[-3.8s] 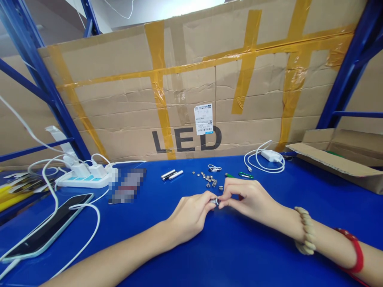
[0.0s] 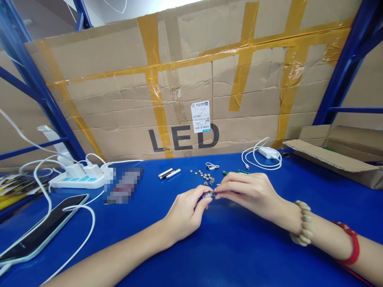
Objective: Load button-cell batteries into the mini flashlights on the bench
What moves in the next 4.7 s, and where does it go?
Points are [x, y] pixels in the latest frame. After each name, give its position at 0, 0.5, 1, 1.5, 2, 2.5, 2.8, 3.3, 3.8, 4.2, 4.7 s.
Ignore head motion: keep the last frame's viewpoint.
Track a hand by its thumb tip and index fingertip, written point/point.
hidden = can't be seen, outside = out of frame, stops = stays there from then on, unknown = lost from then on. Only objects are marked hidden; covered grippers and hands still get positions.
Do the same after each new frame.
blue mini flashlight body: [208, 195] [211, 200] [211, 205] [211, 207] [209, 205] [210, 201] [210, 196] [213, 208] [209, 205] [209, 199] [206, 188]
small silver flashlight end cap: [214, 194] [215, 200] [216, 205] [216, 207] [214, 205] [215, 200] [216, 193] [218, 209] [215, 206] [213, 198] [211, 191]
left hand: [209, 197]/[214, 196] [210, 202]/[212, 209] [211, 206]/[214, 209] [213, 208]/[211, 211] [212, 206]/[210, 209] [213, 204]/[215, 201] [210, 200]/[216, 197] [214, 209]/[218, 213] [212, 207]/[216, 208] [210, 201]/[217, 196] [206, 190]/[209, 188]
right hand: [220, 193]/[217, 191] [219, 200]/[221, 202] [219, 204]/[223, 205] [217, 208]/[223, 207] [212, 207]/[221, 209] [211, 201]/[222, 206] [214, 197]/[225, 202] [216, 212]/[220, 212] [211, 210]/[224, 223] [211, 197]/[221, 215] [212, 193]/[212, 191]

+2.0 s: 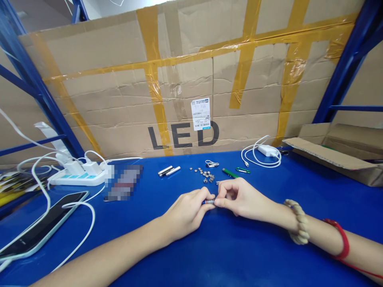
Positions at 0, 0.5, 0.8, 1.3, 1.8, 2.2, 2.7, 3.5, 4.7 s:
blue mini flashlight body: [209, 202] [209, 198] [210, 193] [212, 205] [209, 202] [208, 195] [206, 185] [206, 188] [207, 189]
small silver flashlight end cap: [214, 202] [215, 196] [216, 190] [218, 206] [215, 203] [213, 194] [211, 188] stops
left hand: [212, 203]/[210, 206] [212, 200]/[215, 198] [210, 197]/[216, 194] [214, 206]/[217, 210] [211, 204]/[216, 205] [210, 198]/[216, 193] [205, 187]/[209, 185] [206, 189]/[211, 193] [207, 189]/[212, 191]
right hand: [212, 203]/[220, 206] [211, 198]/[222, 203] [214, 194]/[224, 199] [215, 208]/[219, 209] [211, 206]/[224, 219] [211, 194]/[220, 211] [212, 190]/[212, 189] [219, 187]/[213, 188] [219, 188]/[214, 190]

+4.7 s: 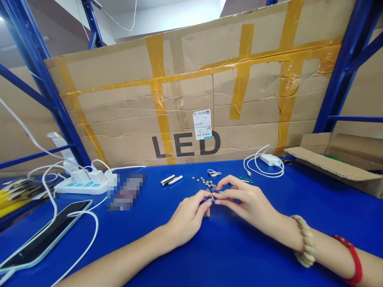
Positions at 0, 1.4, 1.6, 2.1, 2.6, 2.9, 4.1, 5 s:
right hand: [222, 199]/[217, 200] [220, 201]/[217, 204] [220, 201]/[218, 204] [221, 200]/[217, 204] [221, 201]/[218, 206] [221, 203]/[220, 207] [219, 205]/[221, 209] [219, 208]/[219, 208]

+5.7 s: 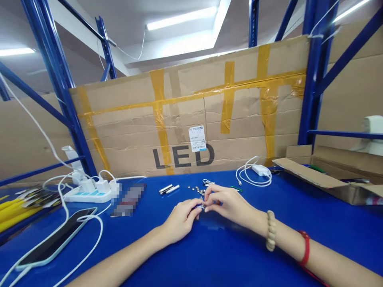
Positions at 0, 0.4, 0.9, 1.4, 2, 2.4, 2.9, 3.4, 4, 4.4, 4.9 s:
blue mini flashlight body: [200, 206] [201, 206] [200, 209] [199, 210] [200, 212] [201, 216] [199, 214] [200, 210] stops
small silver flashlight end cap: [203, 206] [204, 206] [203, 209] [203, 209] [203, 211] [205, 215] [203, 214] [203, 210] stops
left hand: [201, 207]/[206, 210] [201, 207]/[205, 210] [200, 209]/[206, 213] [198, 210]/[203, 214] [198, 212]/[199, 215] [200, 216]/[200, 219] [200, 215]/[201, 215] [200, 211]/[205, 211] stops
right hand: [206, 207]/[209, 209] [206, 207]/[209, 209] [205, 208]/[208, 211] [203, 210]/[207, 213] [203, 210]/[207, 215] [205, 214]/[211, 219] [200, 217]/[211, 218] [199, 215]/[211, 215] [199, 213]/[210, 216] [199, 214]/[210, 215] [200, 216]/[211, 215]

